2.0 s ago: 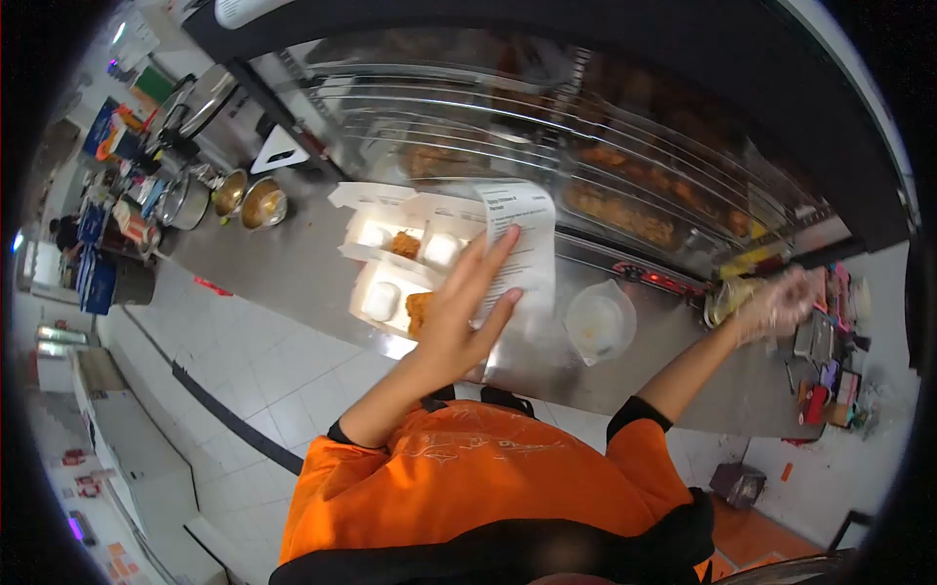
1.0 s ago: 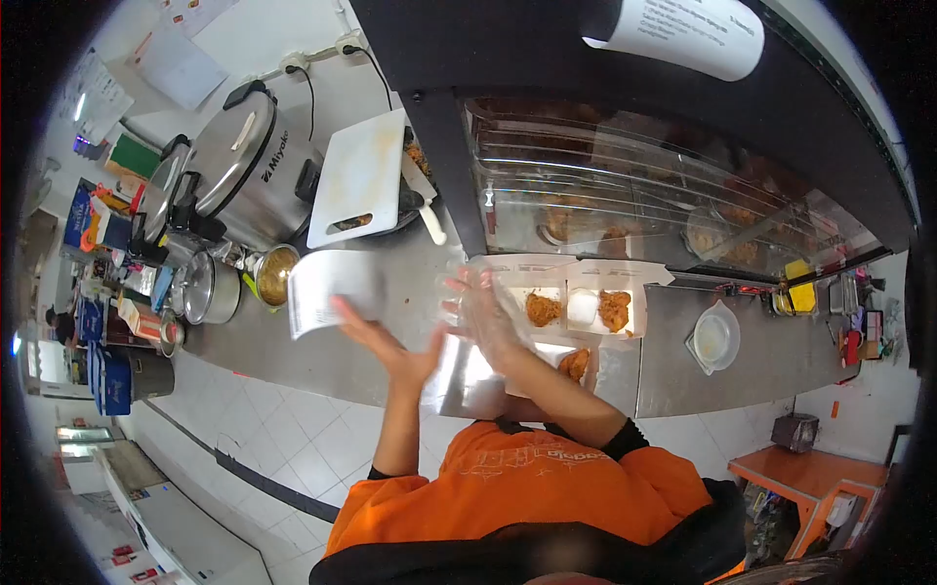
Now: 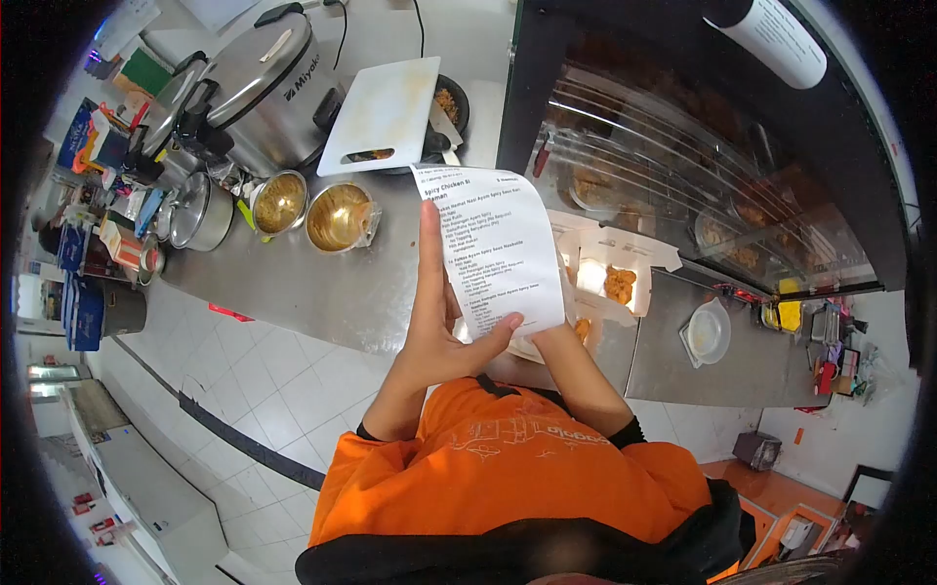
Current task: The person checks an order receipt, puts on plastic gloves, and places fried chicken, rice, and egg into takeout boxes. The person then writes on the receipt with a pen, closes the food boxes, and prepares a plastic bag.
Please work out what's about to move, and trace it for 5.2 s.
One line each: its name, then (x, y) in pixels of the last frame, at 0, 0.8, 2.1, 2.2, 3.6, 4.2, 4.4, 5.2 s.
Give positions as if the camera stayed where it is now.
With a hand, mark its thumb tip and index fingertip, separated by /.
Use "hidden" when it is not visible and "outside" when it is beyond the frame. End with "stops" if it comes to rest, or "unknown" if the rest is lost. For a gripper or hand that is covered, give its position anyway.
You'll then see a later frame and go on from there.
white printed order receipt: (495, 252) (486, 316) (404, 121) (402, 116) hidden (744, 372) (748, 388) (760, 375)
takeout box with rice and dark fried chicken: (565, 266) (565, 266) (565, 266) (565, 266) (565, 266) (565, 266) (565, 266) (711, 388)
takeout box with rice and golden fried chicken: (612, 281) (612, 281) (612, 281) (612, 281) (735, 375) (763, 376) stops
takeout box with rice and chicken drumstick: (574, 335) (574, 335) (551, 333) (550, 332) (794, 356) stops
left hand: (514, 321)/(427, 202) (489, 359)/(461, 274) (469, 112)/(451, 90) (442, 150)/(409, 132) (730, 371)/(720, 383) (756, 377)/(753, 367) (748, 385)/(753, 364) (757, 413)/(749, 346)
right hand: (546, 228)/(490, 226) (622, 247)/(568, 222) (594, 340)/(592, 344) (591, 335)/(591, 342) (806, 448)/(809, 438) (809, 446)/(811, 441) (822, 384)/(816, 369) (646, 315)/(642, 307)

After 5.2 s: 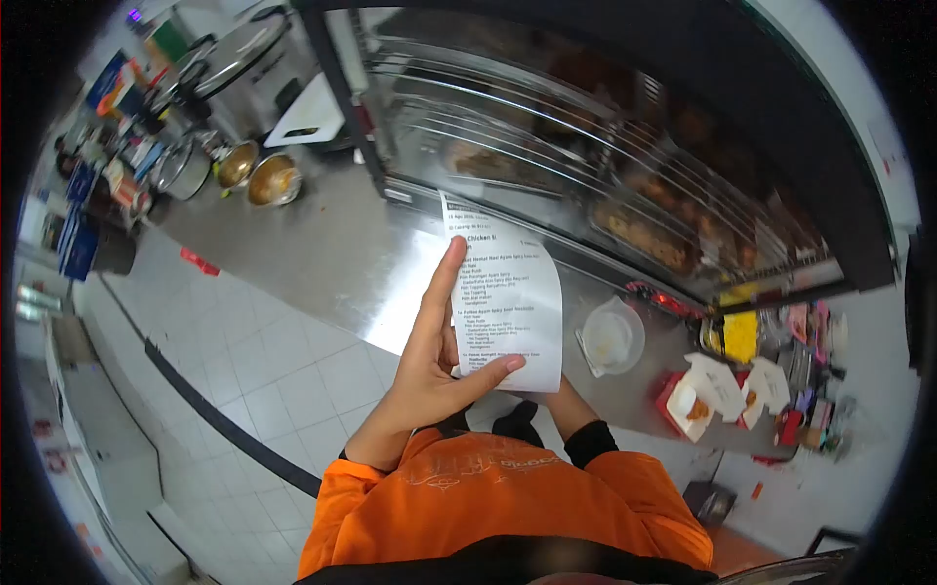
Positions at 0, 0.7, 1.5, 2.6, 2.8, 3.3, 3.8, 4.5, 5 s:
white printed order receipt: (505, 297) (790, 441) (812, 388) (709, 374) (704, 368) (695, 360) stops
takeout box with rice and dark fried chicken: (554, 371) (654, 478) (724, 415) (716, 407) stops
black serving spoon: hidden hidden hidden (721, 322) (750, 298) (713, 340) (713, 341) (788, 377) (735, 426)
left hand: (522, 368)/(461, 241) (766, 472)/(799, 406) (800, 418)/(814, 357) (718, 364)/(708, 363) (715, 360)/(701, 363) (702, 345)/(698, 350) (698, 345)/(697, 349) (706, 345)/(695, 347) (707, 348)/(695, 349)
right hand: (528, 300)/(529, 295) (689, 499)/(681, 496) (740, 421)/(733, 417) (725, 335)/(724, 323) (749, 320)/(751, 303) (720, 346)/(719, 328) (719, 351)/(715, 334) (790, 384)/(784, 381) (740, 431)/(731, 431)

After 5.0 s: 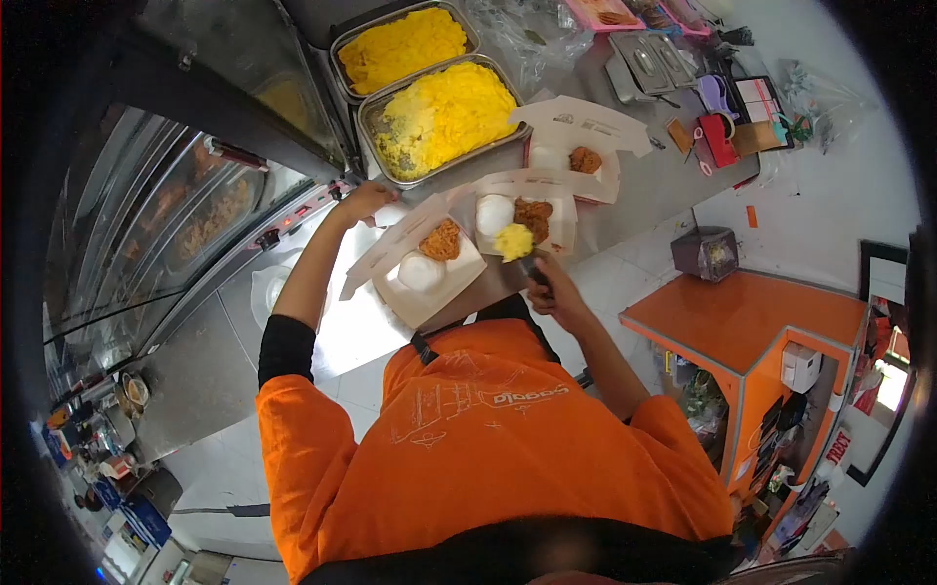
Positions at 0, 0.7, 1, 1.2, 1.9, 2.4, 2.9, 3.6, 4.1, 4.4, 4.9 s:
white printed order receipt: (391, 214) (396, 214) (403, 210) (402, 209) (401, 209) (402, 208) (357, 246) (391, 300) (424, 350) (518, 127) (548, 7)
black serving spoon: (524, 256) (466, 145) (408, 124) (416, 176) (416, 164) (413, 168) (421, 138) (479, 264) (444, 104) (410, 132) (410, 132)
left hand: (398, 194)/(395, 204) (397, 191)/(401, 195) (397, 188)/(404, 192) (394, 188)/(401, 190) (394, 187)/(401, 187) (395, 188)/(402, 189) (368, 188)/(355, 207) (433, 295)/(410, 254) (432, 287)/(420, 269) (476, 117)/(469, 101) (582, 51)/outside
right hand: (540, 258)/(530, 263) (471, 168)/(472, 148) (408, 138)/(403, 117) (413, 172)/(409, 155) (413, 164)/(417, 164) (413, 167)/(412, 156) (429, 134)/(432, 143) (495, 294)/(489, 268) (493, 92)/(489, 80) (525, 36)/(526, 31) (538, 26)/(538, 23)

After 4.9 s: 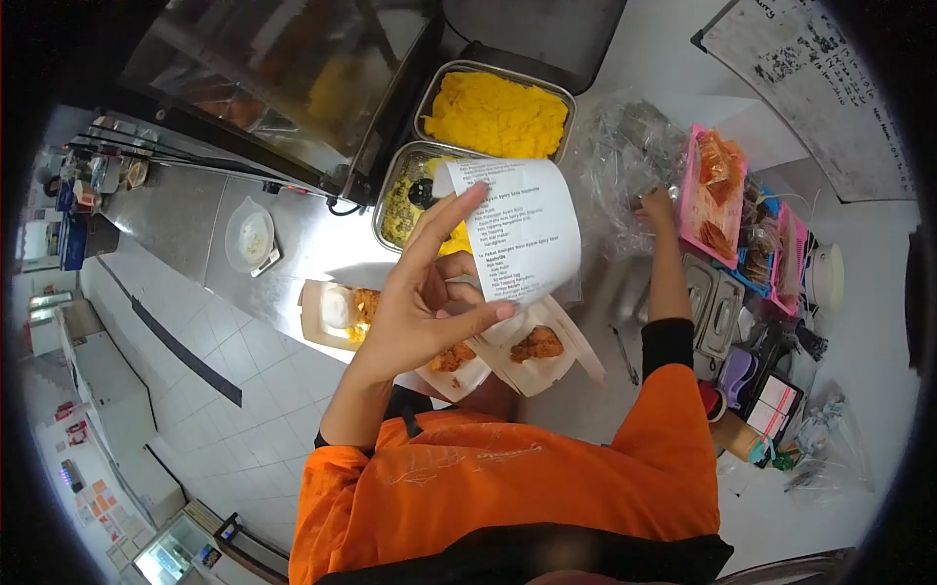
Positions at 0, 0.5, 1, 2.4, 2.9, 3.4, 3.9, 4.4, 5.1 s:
white printed order receipt: (520, 231) (521, 220) (528, 248) (295, 406) (495, 497) (745, 424) (696, 404) (694, 382) (686, 382)
green sauce packet: hidden hidden (641, 201) hidden (339, 287) stops
left hand: (505, 308)/(480, 187) (514, 328)/(463, 171) (504, 341)/(451, 182) (299, 449)/(244, 359) (449, 521)/(469, 461) (713, 460)/(755, 382) (686, 425)/(697, 369) (685, 404)/(693, 347) (677, 408)/(683, 351)
right hand: (637, 190)/(643, 186) (626, 159)/(639, 142) (640, 190)/(644, 185) (362, 392)/(376, 352) (481, 520)/(539, 485) (770, 427)/(770, 424) (786, 274)/(790, 271) (796, 274)/(800, 268) (811, 274)/(812, 274)

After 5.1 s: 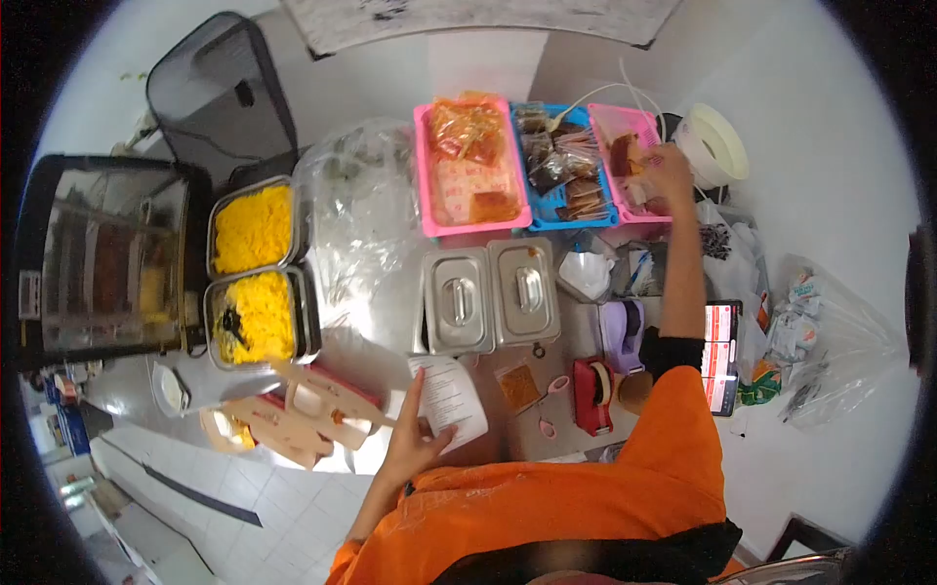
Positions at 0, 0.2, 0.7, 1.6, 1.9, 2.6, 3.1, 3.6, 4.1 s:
white printed order receipt: (448, 401) (453, 430) (348, 526) (195, 533) (196, 535) (181, 519) (170, 525) (177, 536) (177, 500)
dark red sauce packets: (625, 155) (581, 188) (320, 437) hidden hidden (285, 433) (226, 439) (215, 430) (259, 450)
left hand: (454, 432)/(420, 371) (453, 461)/(430, 403) (358, 552)/(337, 509) (218, 554)/(172, 516) (218, 559)/(174, 514) (197, 533)/(159, 509) (185, 535)/(152, 524) (194, 546)/(162, 534) (194, 516)/(156, 492)
right hand: (639, 159)/(645, 157) (586, 202)/(591, 195) (296, 462)/(302, 451) (264, 476)/(262, 471) (274, 473)/(277, 467) (261, 457)/(265, 452) (208, 464)/(211, 456) (197, 449)/(200, 441) (232, 480)/(239, 476)

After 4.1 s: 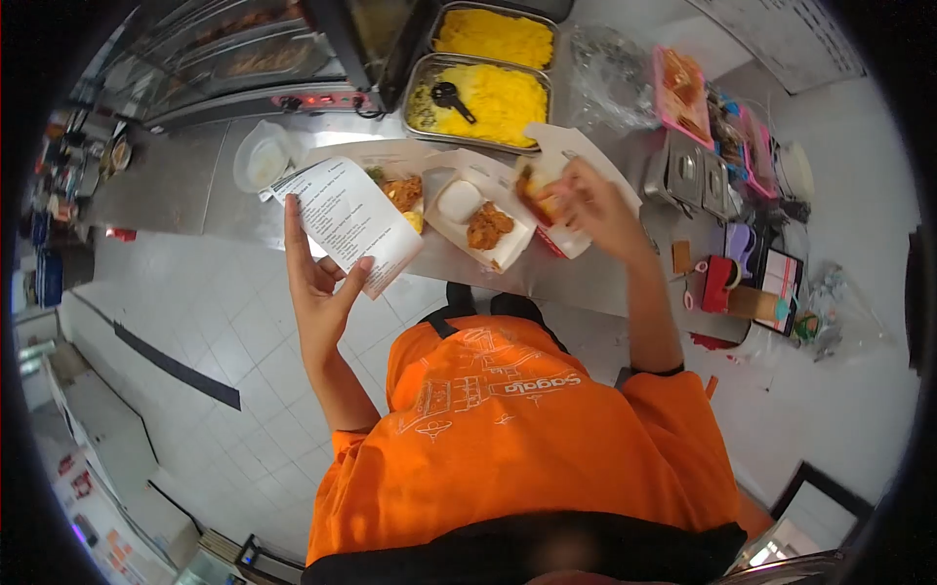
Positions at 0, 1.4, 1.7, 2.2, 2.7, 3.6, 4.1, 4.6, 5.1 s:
white printed order receipt: (348, 219) (506, 154) (494, 160) (622, 231) (643, 271) (647, 252) stops
dark red sauce packets: (533, 195) hidden hidden (455, 227) (455, 227) hidden hidden hidden hidden
orange sauce packet: (681, 256) (674, 253) (581, 217) (550, 178) stops
clear ballpoint pen: (649, 235) (649, 235) (649, 235) (642, 215) (686, 275) (655, 274) (660, 279) stops
left hand: (367, 260)/(289, 199) (513, 193)/(463, 109) (501, 201)/(453, 118) (611, 266)/(614, 194) (633, 291)/(637, 256) (638, 270)/(641, 231) (644, 274)/(640, 231) stops
right hand: (555, 187)/(561, 189) (683, 249)/(691, 242) (604, 210)/(604, 206) (650, 227)/(655, 215) (690, 265)/(689, 251) (640, 256)/(648, 252) (647, 256)/(653, 252) stops

